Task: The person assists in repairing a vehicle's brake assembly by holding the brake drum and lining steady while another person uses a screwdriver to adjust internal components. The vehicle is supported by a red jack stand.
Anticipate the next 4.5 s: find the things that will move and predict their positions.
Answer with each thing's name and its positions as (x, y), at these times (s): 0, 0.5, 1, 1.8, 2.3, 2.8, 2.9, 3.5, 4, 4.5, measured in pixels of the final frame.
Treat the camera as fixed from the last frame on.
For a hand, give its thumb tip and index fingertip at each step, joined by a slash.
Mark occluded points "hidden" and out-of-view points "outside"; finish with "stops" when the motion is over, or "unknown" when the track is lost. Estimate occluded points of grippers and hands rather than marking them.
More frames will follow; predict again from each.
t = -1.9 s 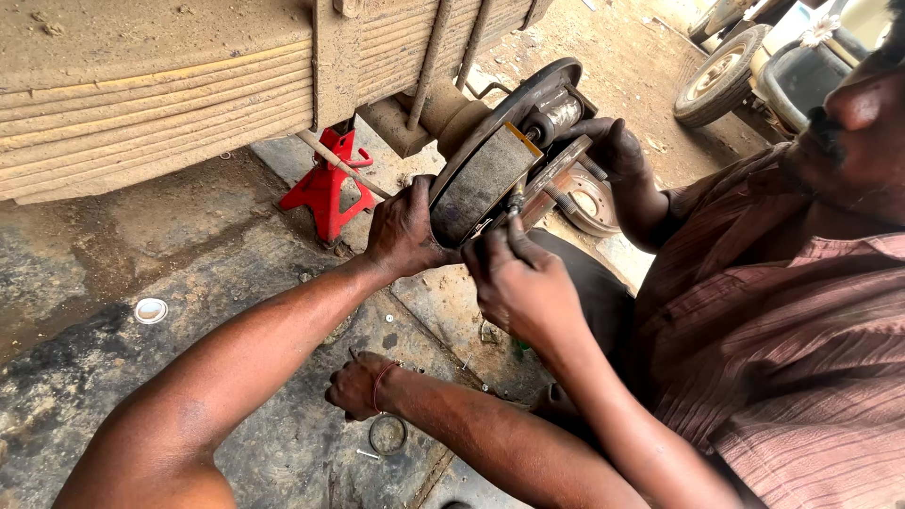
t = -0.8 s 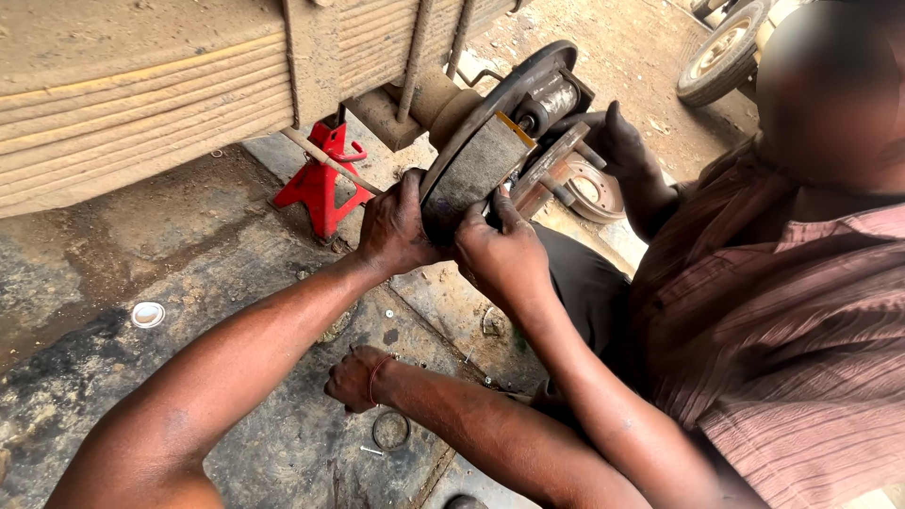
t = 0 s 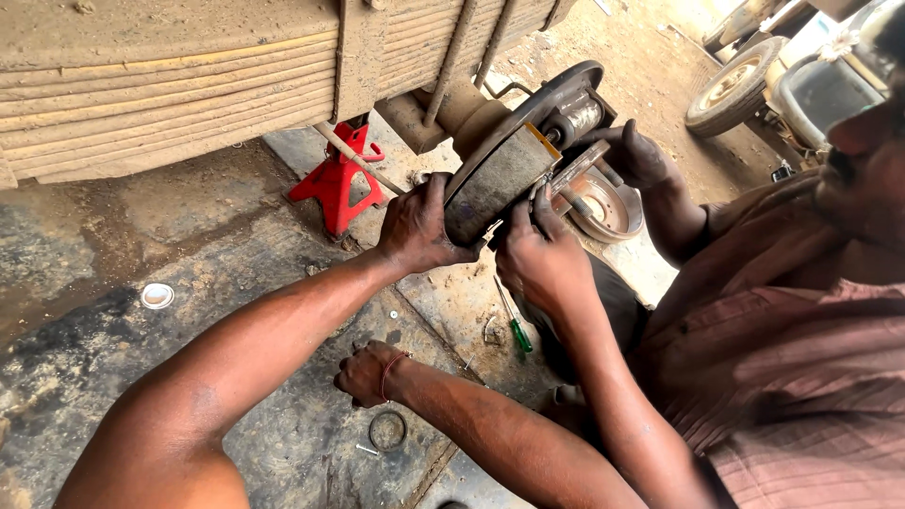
right hand: (352, 411)/(354, 384) (353, 409)/(357, 383) (351, 411)/(353, 386) (352, 411)/(357, 385) (358, 408)/(365, 382) (353, 407)/(357, 382) (353, 404)/(351, 381) (337, 394)/(336, 376) (317, 412)/(315, 387) (353, 401)/(352, 387)

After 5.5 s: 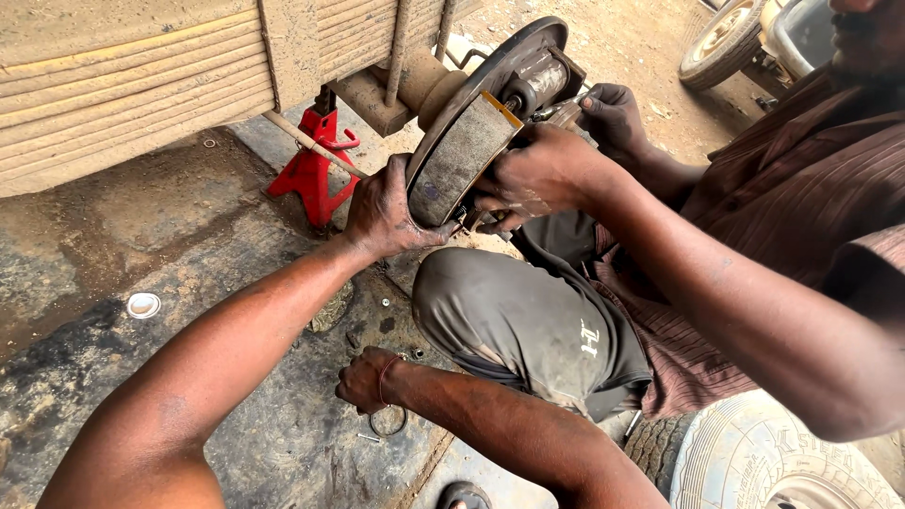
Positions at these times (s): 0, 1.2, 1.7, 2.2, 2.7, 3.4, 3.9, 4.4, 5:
right hand: (360, 412)/(357, 391) (360, 416)/(357, 393) (360, 416)/(359, 393) (360, 414)/(357, 390) (361, 414)/(358, 389) (362, 413)/(358, 389) (357, 408)/(354, 385) (362, 403)/(361, 388) (356, 393)/(350, 381)

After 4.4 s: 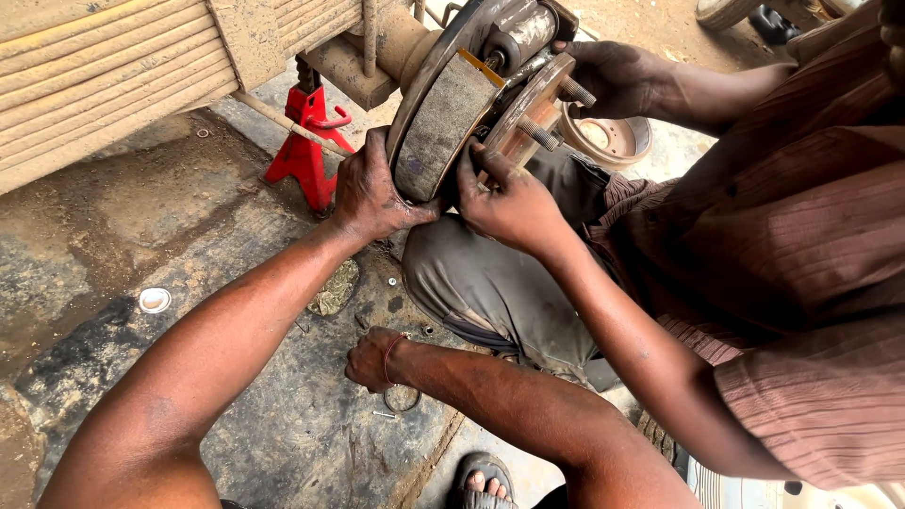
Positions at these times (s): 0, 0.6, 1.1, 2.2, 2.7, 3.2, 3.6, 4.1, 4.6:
right hand: (374, 385)/(373, 371) (369, 376)/(362, 365) (359, 377)/(360, 364) (488, 144)/(506, 141) (481, 152)/(520, 153) (453, 182)/(489, 155) (441, 185)/(466, 155) (457, 179)/(494, 150) (504, 139)/(452, 144)

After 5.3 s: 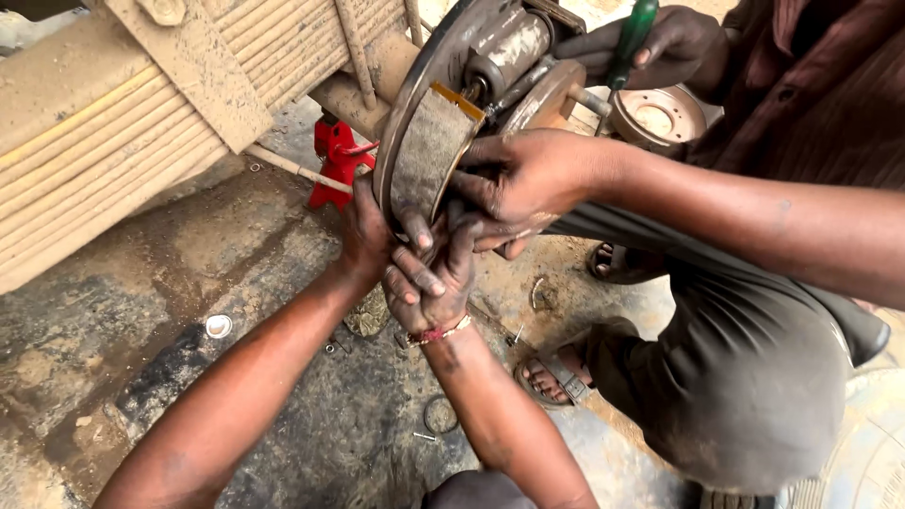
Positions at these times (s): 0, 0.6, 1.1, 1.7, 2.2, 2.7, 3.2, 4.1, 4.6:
curved brake shoe with grey lining and yellow edge: (430, 153) (444, 163) (447, 169) (450, 155) (443, 142) (445, 151) (436, 140) (426, 142) (426, 140)
left hand: (399, 195)/(381, 183) (385, 171)/(422, 177) (413, 200)/(404, 184) (418, 195)/(413, 189) (431, 197)/(405, 157) (442, 219)/(419, 173) (433, 225)/(394, 168) (430, 213)/(387, 171) (426, 209)/(385, 174)
right hand: (491, 178)/(462, 186) (505, 256)/(474, 205) (498, 225)/(525, 182) (517, 189)/(523, 161) (516, 140)/(507, 133) (531, 114)/(501, 101) (534, 210)/(451, 155) (554, 191)/(537, 144) (543, 170)/(526, 133)

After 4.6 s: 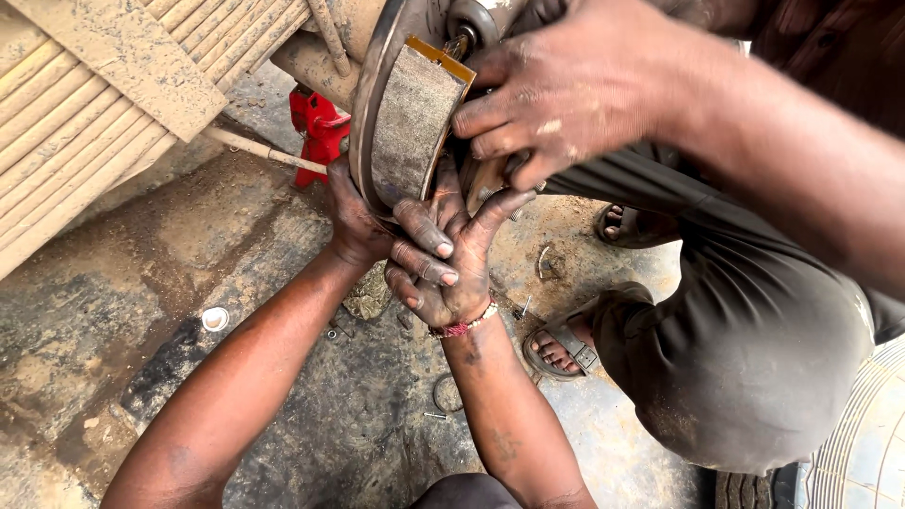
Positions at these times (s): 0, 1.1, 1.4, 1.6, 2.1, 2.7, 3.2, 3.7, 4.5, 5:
curved brake shoe with grey lining and yellow edge: (416, 120) (420, 113) (419, 111) (422, 108) (415, 66) (395, 99) hidden hidden (431, 109) (402, 110)
left hand: (420, 198)/(372, 161) (386, 168)/(372, 154) (393, 179)/(373, 156) (405, 178)/(377, 153) (386, 166)/(385, 139) (407, 165)/(355, 128) unknown
right hand: (548, 152)/(527, 109) (505, 162)/(499, 154) (477, 133)/(447, 138) (480, 135)/(442, 157) (393, 191)/(327, 144) (422, 144)/(381, 121) (441, 180)/(401, 185) (399, 221)/(388, 178) (578, 26)/(576, 91) (525, 116)/(450, 114)

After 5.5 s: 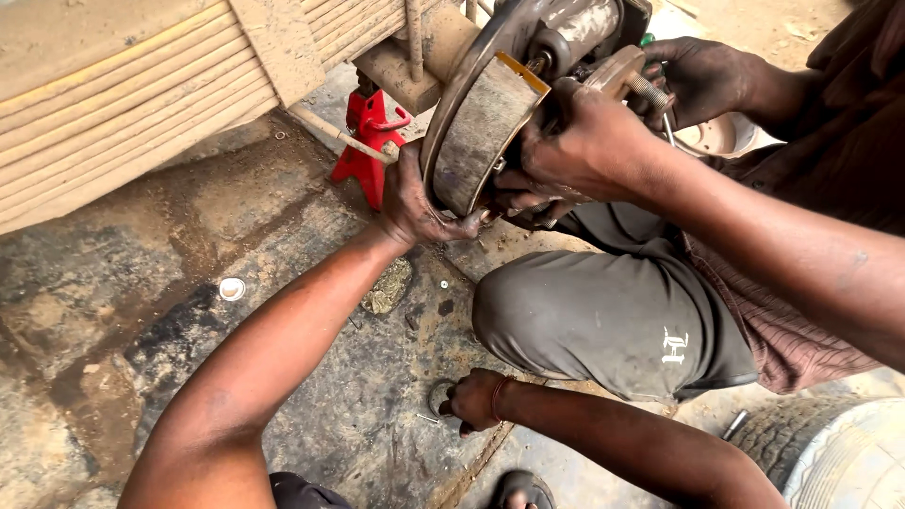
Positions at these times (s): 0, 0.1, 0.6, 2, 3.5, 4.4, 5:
right hand: (573, 94)/(549, 79) (578, 112)/(541, 101) (585, 101)/(563, 88) (569, 85)/(542, 77) (576, 141)/(539, 115) (572, 92)/(530, 85) (572, 89)/(558, 74)

